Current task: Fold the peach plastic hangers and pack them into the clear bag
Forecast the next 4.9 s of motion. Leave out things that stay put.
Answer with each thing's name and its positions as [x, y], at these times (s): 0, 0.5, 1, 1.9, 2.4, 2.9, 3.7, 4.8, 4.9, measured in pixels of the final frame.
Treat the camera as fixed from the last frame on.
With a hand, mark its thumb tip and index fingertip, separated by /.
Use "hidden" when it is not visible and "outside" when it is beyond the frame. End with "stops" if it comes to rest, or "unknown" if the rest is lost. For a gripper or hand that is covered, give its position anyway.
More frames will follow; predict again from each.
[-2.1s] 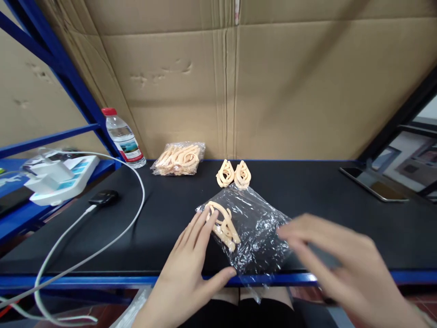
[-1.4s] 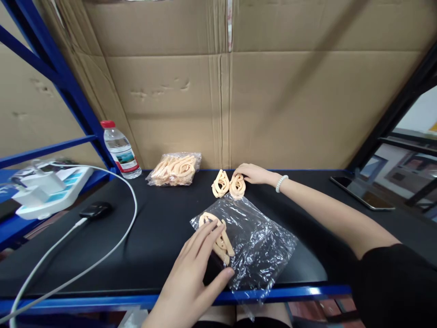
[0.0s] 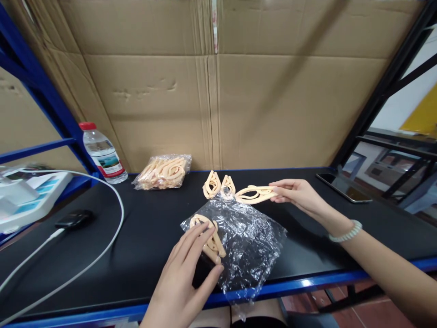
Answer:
clear plastic bag: [236, 242] [235, 241] [230, 235] [228, 238] [222, 241] [227, 240] [241, 251] [241, 246] [241, 247]
peach folding hanger: [255, 194] [315, 240] [268, 240] [243, 228] [227, 216] [234, 220] stops
peach folding hanger: [228, 188] [228, 188] [228, 188] [228, 188] [228, 188] [228, 188] [231, 187] [302, 235] [304, 238]
left hand: [212, 263]/[215, 231] [231, 273]/[238, 250] [242, 267]/[257, 259] [266, 294]/[272, 276] [255, 298]/[268, 285] outside/[266, 308] [209, 269]/[221, 253] [221, 281]/[238, 265] [223, 281]/[240, 266]
right hand: [271, 190]/[268, 186] [347, 244]/[341, 230] [287, 246]/[290, 244] [280, 262]/[255, 246] [253, 254]/[235, 234] [275, 273]/[249, 260] [240, 184]/[233, 182] [336, 274]/[312, 249] [341, 280]/[315, 256]

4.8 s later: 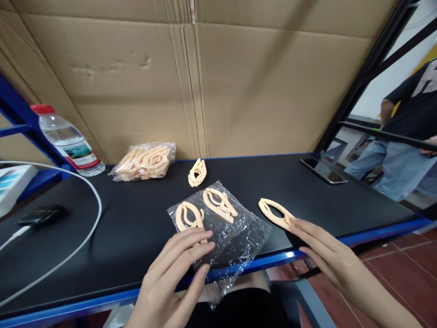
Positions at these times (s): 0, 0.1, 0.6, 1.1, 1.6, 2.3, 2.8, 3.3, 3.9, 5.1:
clear plastic bag: [222, 230] [222, 230] [221, 228] [220, 220] [213, 221] [217, 226] [223, 225] stops
peach folding hanger: [279, 215] [280, 217] [287, 232] [250, 243] [215, 204] [212, 196] stops
peach folding hanger: [197, 172] [197, 172] [197, 172] [197, 172] [197, 172] [197, 172] [197, 172] [196, 175] [205, 176] [217, 179]
left hand: [200, 264]/[216, 247] [202, 263]/[218, 247] [224, 252]/[228, 234] [224, 230]/[229, 230] [225, 228]/[230, 229] [205, 244]/[209, 229] [189, 239]/[196, 223] [188, 241]/[193, 218] [188, 241]/[193, 219] [187, 235]/[184, 210]
right hand: [309, 246]/[289, 227] [313, 252]/[291, 233] [339, 286]/[320, 256] [301, 299]/[269, 258] [240, 223]/[229, 214] [267, 223]/[248, 215] [231, 168]/[223, 171] [212, 167]/[192, 165] [218, 172]/[211, 170] [237, 174]/[233, 169]

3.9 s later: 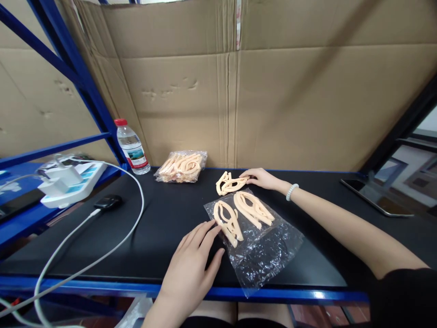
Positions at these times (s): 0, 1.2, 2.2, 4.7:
peach folding hanger: [234, 185] [251, 191] [238, 217] hidden
left hand: [217, 248]/[223, 227] [219, 241]/[217, 216] [221, 217]/[219, 207] [247, 247]/[248, 252]
right hand: [246, 182]/[240, 179] [271, 188]/[266, 182] [269, 222]/[260, 207] unknown

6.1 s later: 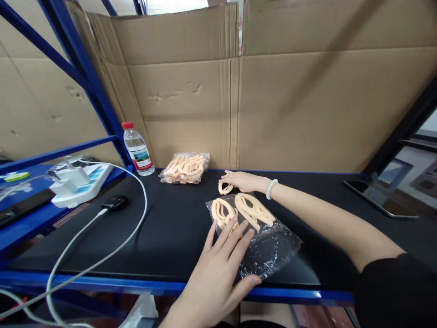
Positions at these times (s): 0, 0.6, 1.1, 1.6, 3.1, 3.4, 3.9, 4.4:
clear plastic bag: [254, 232] [255, 231] [256, 231] [253, 227] [254, 239] [255, 235] [245, 222] [243, 224]
peach folding hanger: [255, 210] [255, 210] [255, 210] [255, 210] [255, 210] [255, 210] [266, 216] [262, 220]
peach folding hanger: [224, 214] [231, 214] [231, 214] [231, 214] [231, 214] [232, 219] [230, 219] [227, 222]
peach folding hanger: [226, 186] [267, 189] [292, 201] hidden [247, 212] [247, 212] [247, 217] [247, 220]
left hand: [254, 275]/[256, 233] [251, 268]/[257, 234] [248, 266]/[256, 236] [251, 239]/[256, 237] [227, 267]/[248, 250] [239, 264]/[248, 251] [217, 246]/[223, 251] [211, 240]/[207, 243]
right hand: [237, 187]/[220, 183] [279, 193]/[271, 187] [313, 207]/[306, 201] unknown

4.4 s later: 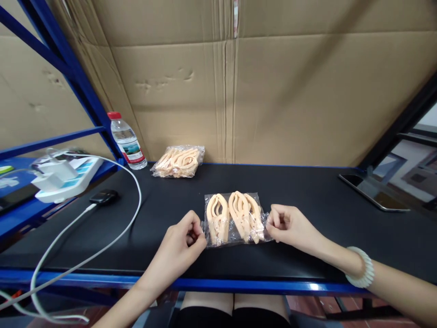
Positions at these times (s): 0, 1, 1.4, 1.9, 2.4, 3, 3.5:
clear plastic bag: [235, 220] [234, 215] [237, 204] [237, 189] [279, 187] [285, 172] [301, 167]
peach folding hanger: [254, 217] [251, 212] [253, 203] [254, 190] [291, 187] hidden hidden
peach folding hanger: [218, 219] [217, 214] [218, 203] [222, 189] [265, 185] hidden hidden
peach folding hanger: [240, 215] [239, 212] [241, 202] [242, 189] [281, 187] hidden hidden
left hand: [203, 236]/[198, 239] [205, 244]/[218, 243] [200, 220]/[211, 217] [217, 162]/[218, 163] [258, 168]/[254, 166] [292, 189]/[284, 172] [311, 182]/[306, 170]
right hand: [267, 230]/[280, 232] [272, 234]/[260, 228] [278, 213]/[267, 212] [263, 162]/[259, 166] unknown

